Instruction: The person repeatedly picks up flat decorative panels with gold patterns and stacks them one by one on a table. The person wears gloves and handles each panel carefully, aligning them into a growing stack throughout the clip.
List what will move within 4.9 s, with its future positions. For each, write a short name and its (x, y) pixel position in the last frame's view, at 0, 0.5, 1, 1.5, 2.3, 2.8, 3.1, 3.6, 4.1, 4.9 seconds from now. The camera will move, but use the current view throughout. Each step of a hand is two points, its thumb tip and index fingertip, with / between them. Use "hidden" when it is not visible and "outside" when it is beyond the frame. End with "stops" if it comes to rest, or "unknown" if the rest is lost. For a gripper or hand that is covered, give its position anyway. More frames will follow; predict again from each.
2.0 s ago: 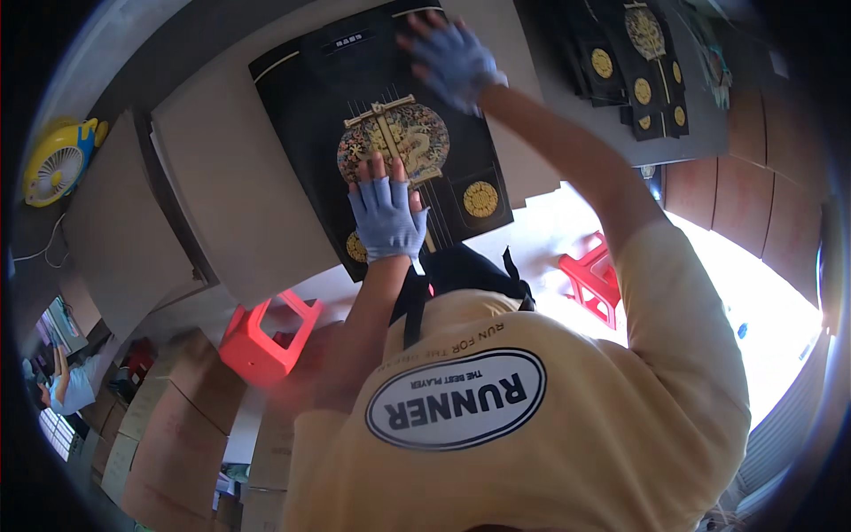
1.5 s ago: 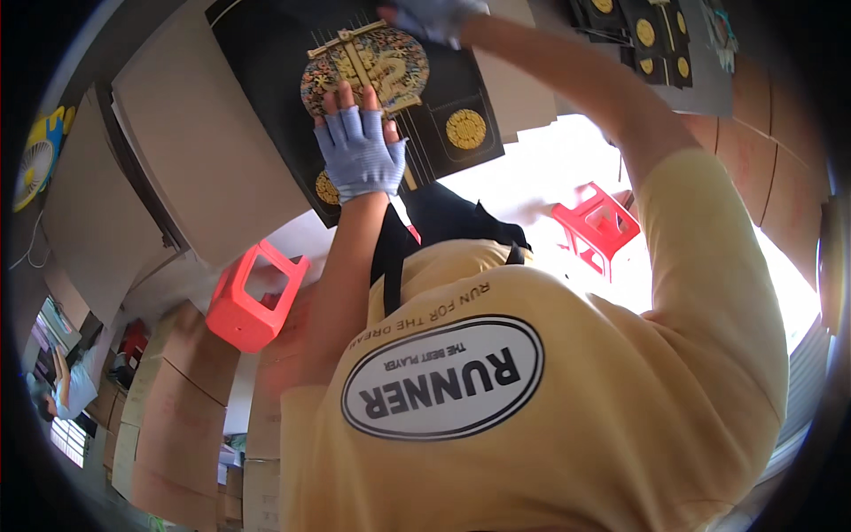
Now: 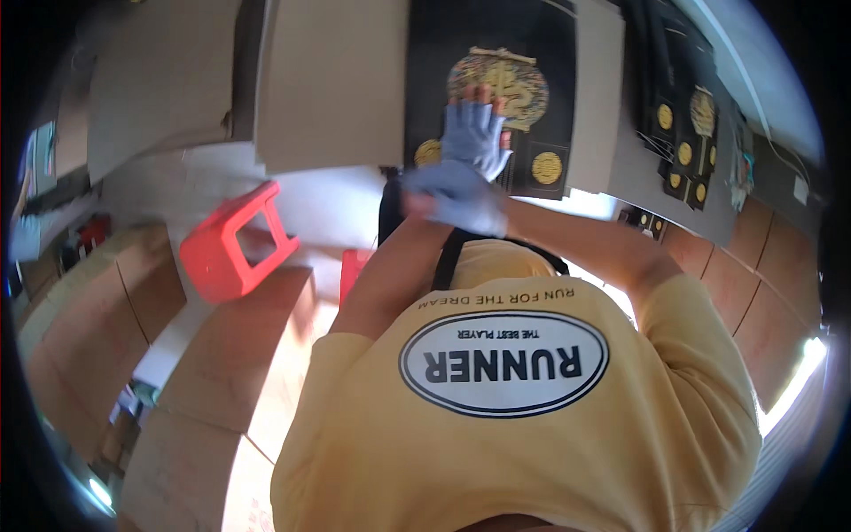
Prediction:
black and gold printed sheet with brown back: (493, 86) (565, 98) (689, 81) (699, 94) stops
black and gold printed sheet with brown back: (352, 80) (352, 80) (352, 80) (469, 51) (506, 69) (513, 69) (495, 71) (486, 89) (484, 94) (496, 72)
left hand: (507, 133)/(500, 99) (507, 153)/(518, 112) (435, 181)/(437, 141) (455, 184)/(459, 146) (322, 45)/(306, 61) (487, 40)/(472, 5) (472, 37)/(462, 8) (477, 35)/(471, 6) (476, 39)/(473, 10) (524, 134)/(515, 95)
right hand: (407, 211)/(420, 216) (573, 191)/(569, 193) (669, 121)/(673, 128) (600, 81)/(627, 86) (663, 95)/(656, 89) (549, 31)/(559, 4) (505, 48)/(522, 21) (503, 50)/(523, 21) (502, 51)/(522, 22) outside

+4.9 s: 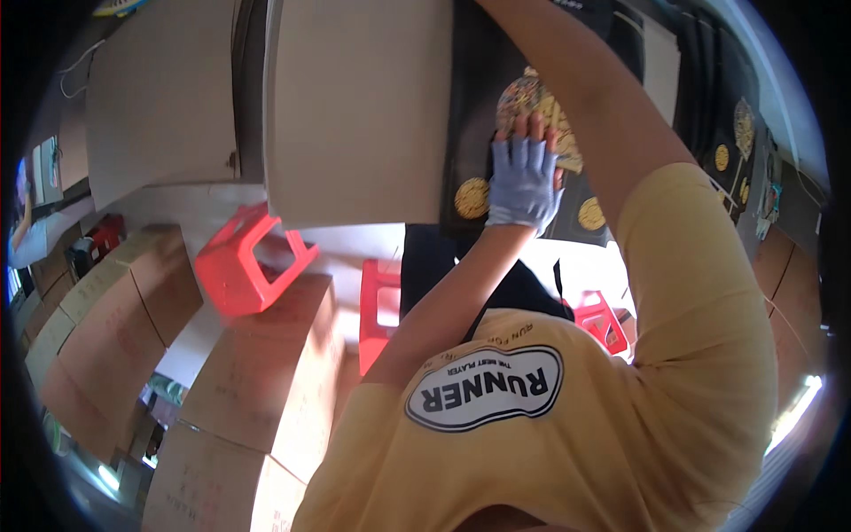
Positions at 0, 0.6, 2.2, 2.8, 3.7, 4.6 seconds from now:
black and gold printed sheet with brown back: (532, 109) (548, 115) (531, 108) (555, 121) (553, 147) (744, 166)
left hand: (558, 174)/(550, 129) (545, 159)/(537, 117) (535, 168)/(529, 128) (525, 158)/(530, 122) (495, 168)/(519, 149) (711, 339)/(722, 335)
right hand: outside (468, 233)/(452, 208) outside (529, 269)/(529, 244) (518, 227)/(499, 228) (680, 210)/(672, 208)

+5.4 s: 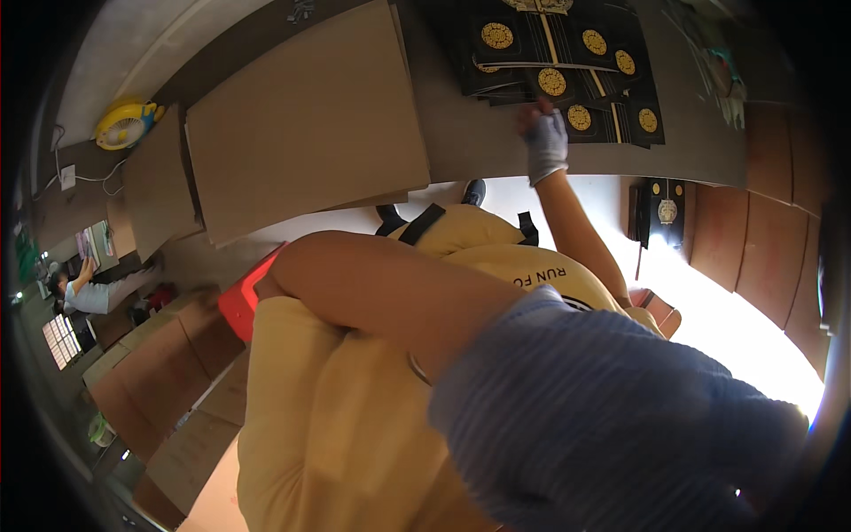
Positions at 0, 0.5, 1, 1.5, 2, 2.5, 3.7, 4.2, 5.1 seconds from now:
black and gold printed sheet with brown back: (308, 126) (295, 132) (324, 124) (267, 140) (297, 131) (313, 134) stops
left hand: (604, 481)/(644, 472) (344, 500)/(377, 524) (246, 174)/(241, 157) (227, 154)/(224, 147) (302, 110)/(291, 90) (299, 114)/(291, 93) (327, 176)/(318, 150) stops
right hand: (531, 110)/(535, 97) (411, 112)/(441, 96) (490, 80)/(509, 79) (405, 64)/(421, 26) (318, 99)/(315, 70) (325, 112)/(323, 83) (333, 35)/(332, 14) (356, 163)/(343, 135) (350, 96)/(343, 68)

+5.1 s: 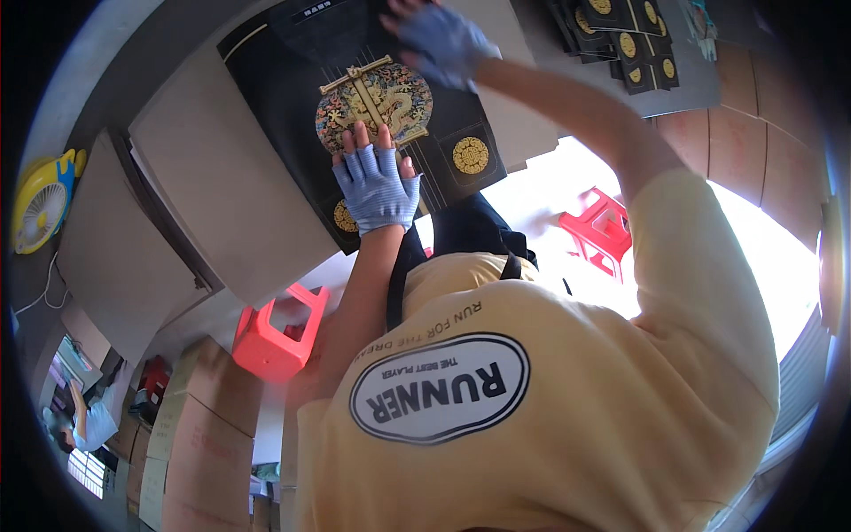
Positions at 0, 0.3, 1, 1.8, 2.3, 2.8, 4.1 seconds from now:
black and gold printed sheet with brown back: (370, 109) (368, 104) (377, 99) (376, 112) outside outside outside
left hand: (403, 158)/(380, 127) (410, 155)/(384, 123) (422, 146)/(393, 115) (394, 136)/(371, 99) (548, 28)/outside outside (601, 65)/(598, 33)
right hand: (399, 53)/(383, 17) (475, 196)/(459, 162) (283, 240)/(257, 237) (444, 184)/(434, 195) (582, 87)/(574, 98) (602, 38)/(600, 31) (599, 48)/(604, 23)

